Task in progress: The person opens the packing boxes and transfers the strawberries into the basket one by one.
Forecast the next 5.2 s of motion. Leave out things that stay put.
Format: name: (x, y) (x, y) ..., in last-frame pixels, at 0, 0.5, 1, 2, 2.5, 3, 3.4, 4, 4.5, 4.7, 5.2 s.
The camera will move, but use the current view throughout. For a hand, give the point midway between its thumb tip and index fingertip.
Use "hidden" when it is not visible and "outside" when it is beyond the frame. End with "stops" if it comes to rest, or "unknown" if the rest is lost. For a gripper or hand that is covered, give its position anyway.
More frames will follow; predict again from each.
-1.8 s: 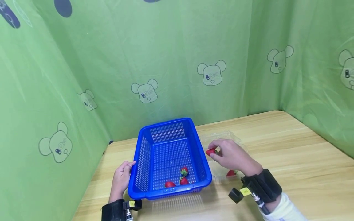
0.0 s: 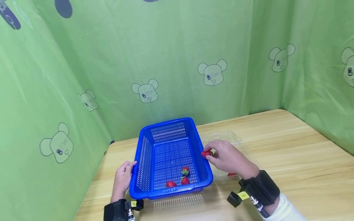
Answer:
red strawberry: (206, 153) (204, 154) (202, 155) (199, 156) (199, 157) (189, 147) stops
right hand: (213, 154) (211, 155) (209, 155) (206, 157) (205, 157) (207, 155) (220, 148) (232, 157) (234, 167) (235, 168) (236, 171)

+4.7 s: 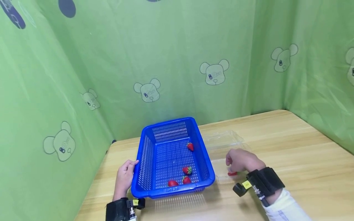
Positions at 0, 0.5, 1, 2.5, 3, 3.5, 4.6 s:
red strawberry: (233, 173) (232, 173) (230, 172) (225, 159) (225, 158) (224, 158) (223, 155)
right hand: (237, 168) (238, 171) (241, 172) (231, 158) (231, 158) (230, 157) (229, 154)

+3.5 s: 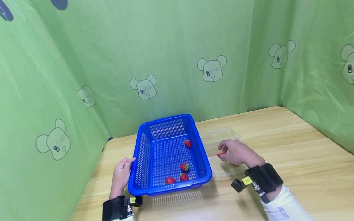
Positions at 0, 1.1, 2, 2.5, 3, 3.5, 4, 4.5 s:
red strawberry: (221, 155) (220, 152) (217, 149) (215, 149) (214, 149) (213, 149) (211, 149) (209, 149)
right hand: (227, 154) (226, 151) (223, 147) (221, 147) (219, 148) (218, 147) (217, 148) (214, 148)

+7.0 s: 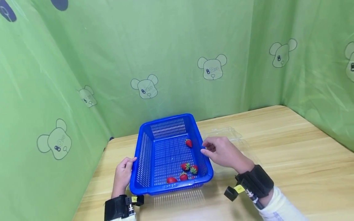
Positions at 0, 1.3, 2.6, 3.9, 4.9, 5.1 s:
red strawberry: (237, 164) (237, 164) (226, 150) (222, 146) (220, 144) (219, 144)
right hand: (210, 149) (238, 156) (231, 152) (226, 145) (224, 143) (223, 143)

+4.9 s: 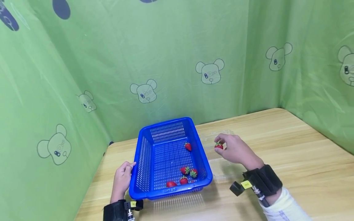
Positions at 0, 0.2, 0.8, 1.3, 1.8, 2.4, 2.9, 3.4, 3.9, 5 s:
red strawberry: (219, 147) (218, 147) (215, 148) (213, 149) (210, 150) (208, 152) (206, 153) (203, 155) (201, 157) (197, 179)
right hand: (223, 145) (222, 145) (219, 147) (217, 147) (214, 148) (212, 151) (209, 152) (207, 153) (205, 155) (203, 155)

